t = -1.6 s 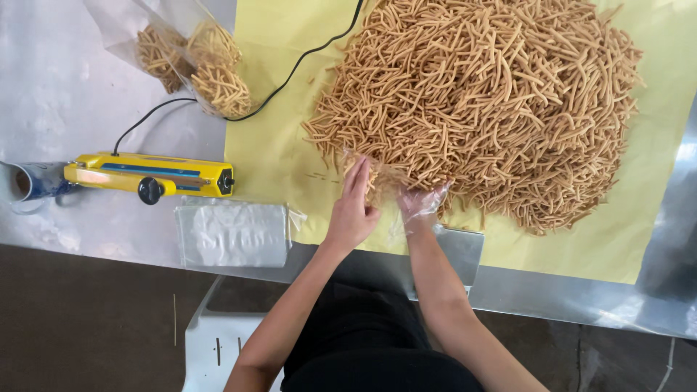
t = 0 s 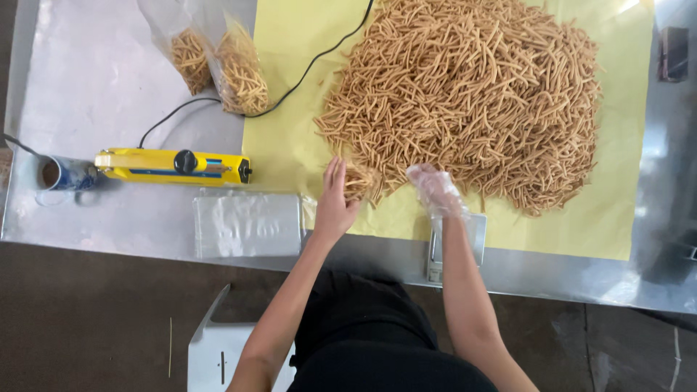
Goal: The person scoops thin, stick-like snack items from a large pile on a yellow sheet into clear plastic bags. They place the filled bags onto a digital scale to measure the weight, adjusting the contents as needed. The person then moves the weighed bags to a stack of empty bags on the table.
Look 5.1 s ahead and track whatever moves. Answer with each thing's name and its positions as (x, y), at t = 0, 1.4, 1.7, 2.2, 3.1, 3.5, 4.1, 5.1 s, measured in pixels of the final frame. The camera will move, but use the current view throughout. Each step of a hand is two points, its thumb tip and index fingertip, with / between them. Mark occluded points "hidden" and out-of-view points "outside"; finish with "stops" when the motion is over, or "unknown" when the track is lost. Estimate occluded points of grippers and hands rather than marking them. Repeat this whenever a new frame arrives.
clear plastic snack bag: (357, 181) (370, 209) (379, 214) (472, 231) (496, 241) (465, 226) (472, 231) (477, 228)
left hand: (354, 196)/(342, 153) (361, 220)/(377, 189) (368, 227)/(383, 198) (464, 240)/(486, 216) (487, 248)/(509, 220) (448, 247)/(466, 203) (458, 246)/(461, 206) (407, 226)/(403, 210)
right hand: (411, 175)/(409, 172) (399, 246)/(398, 239) (403, 254)/(399, 246) (433, 276)/(434, 267) (520, 262)/(518, 249) (473, 235)/(475, 220) (481, 247)/(483, 234) (618, 188)/(635, 162)

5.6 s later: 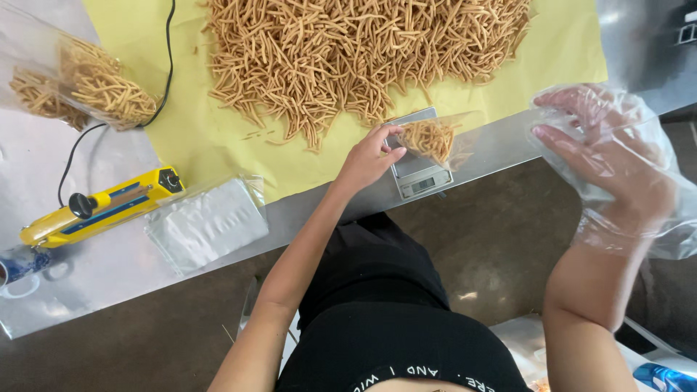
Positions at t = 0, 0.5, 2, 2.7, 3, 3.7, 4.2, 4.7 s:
clear plastic snack bag: (431, 140) (410, 138) (52, 131) stops
clear plastic snack bag: hidden hidden hidden hidden hidden (169, 225) (189, 183) (247, 145)
left hand: (404, 151)/(402, 130) (384, 139)/(403, 110) (190, 156)/(186, 157) (248, 210)/(247, 207) (237, 208)/(225, 209) (163, 233)/(166, 232) (223, 184)/(215, 154) (277, 149)/(264, 118)
right hand: (537, 134)/(546, 102) (471, 147)/(475, 113) (335, 154)/(337, 129) (370, 158)/(370, 140) (369, 151)/(369, 143) (351, 99)/(353, 96) (369, 149)/(350, 170) (351, 97)/(329, 94)

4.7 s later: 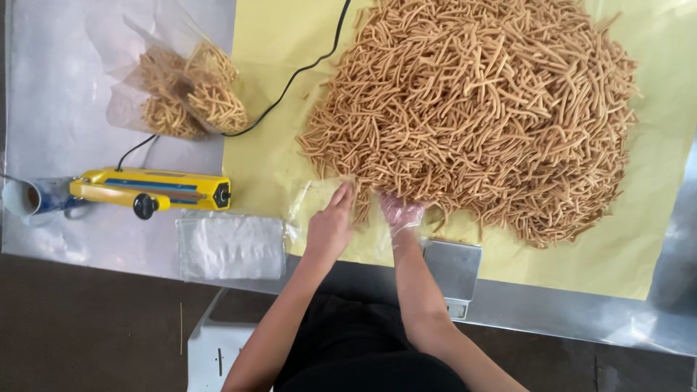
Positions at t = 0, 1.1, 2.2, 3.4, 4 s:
clear plastic snack bag: (319, 204) (332, 204) (341, 199) (365, 191) (378, 226)
handful of snack sticks: (406, 185) (431, 195) hidden hidden hidden
left hand: (343, 220)/(346, 187) (361, 209)/(367, 188) (343, 227)/(333, 176) (381, 216)/(377, 164) (370, 242)/(362, 189)
right hand: (424, 185)/(405, 171) (479, 199)/(456, 174) (386, 235)/(353, 245) (479, 206)/(455, 180) (470, 197)/(455, 167)

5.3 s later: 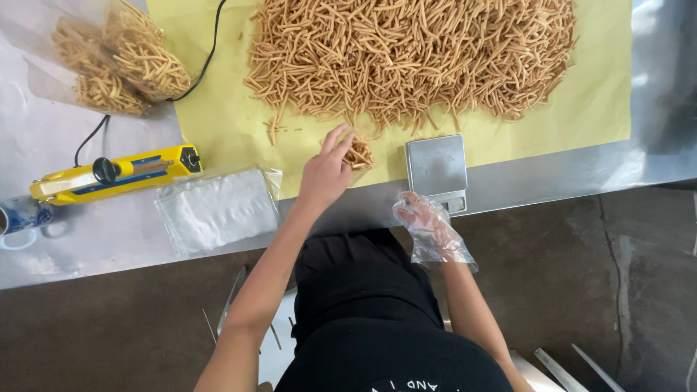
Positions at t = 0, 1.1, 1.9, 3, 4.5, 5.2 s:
clear plastic snack bag: (354, 155) (447, 152) (442, 153) (442, 153) (437, 165) (449, 167)
left hand: (343, 168)/(353, 136) (462, 180)/(473, 152) (368, 166)/(365, 137) (392, 166)/(393, 143) (390, 180)/(392, 156) (414, 184)/(419, 162)
right hand: (398, 210)/(404, 199) (398, 220)/(399, 208) (320, 185)/(308, 181) (483, 160)/(478, 156) (465, 173)/(471, 167) (580, 70)/(604, 28)

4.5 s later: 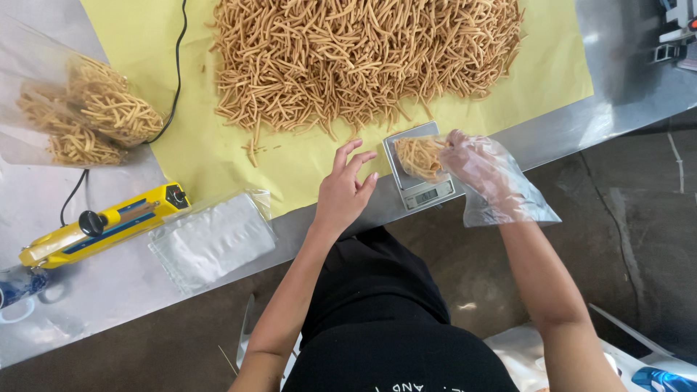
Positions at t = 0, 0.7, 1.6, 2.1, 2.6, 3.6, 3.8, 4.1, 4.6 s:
clear plastic snack bag: (420, 156) (431, 155) (446, 152) (430, 150) (443, 150) (463, 145) (439, 147) (377, 141) (159, 130)
left hand: (376, 178)/(374, 155) (400, 178)/(401, 155) (441, 151)/(441, 133) (416, 162)/(414, 143) (416, 166)/(414, 146) (471, 140)/(484, 129) (421, 140)/(440, 127) (365, 152)/(385, 126) (133, 138)/(133, 106)
right hand: (449, 158)/(453, 151) (530, 40)/outside (447, 155)/(456, 144) (426, 166)/(433, 150) (503, 111)/(497, 106) (554, 174)/(555, 170) (540, 173)/(539, 170) (488, 157)/(489, 152) (433, 140)/(436, 134)

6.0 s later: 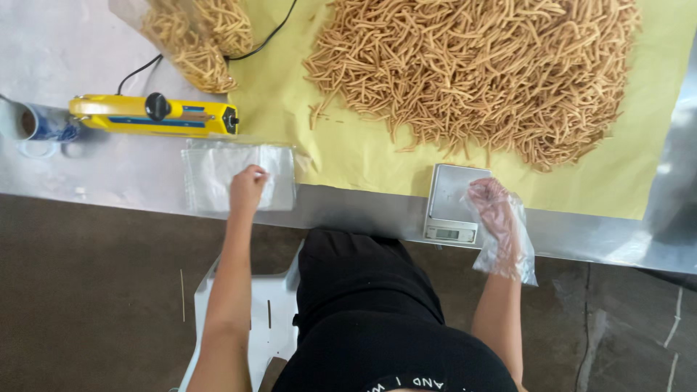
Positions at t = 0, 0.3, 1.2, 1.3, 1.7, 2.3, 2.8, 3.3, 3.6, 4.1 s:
clear plastic snack bag: hidden (229, 163) (369, 102) (378, 110) (390, 120) (383, 113) (411, 115) (407, 112) (407, 117) (393, 123)
handful of snack sticks: hidden hidden (482, 138) (476, 136) (471, 126) (477, 100) (431, 104) hidden hidden hidden
left hand: (267, 176)/(263, 174) (227, 152)/(214, 144) (392, 138)/(401, 106) (399, 138)/(407, 107) (409, 139)/(412, 105) (413, 135)/(418, 98) (427, 133)/(413, 85) (405, 130)/(398, 79) (403, 140)/(398, 87) (396, 153)/(390, 105)
right hand: (468, 198)/(474, 187) (532, 163)/(518, 163) (514, 135)/(493, 115) (511, 132)/(495, 114) (498, 129)/(482, 114) (513, 114)/(502, 78) (468, 97)/(439, 75) (451, 167)/(430, 161) (446, 157)/(413, 154) (474, 123)/(458, 97)

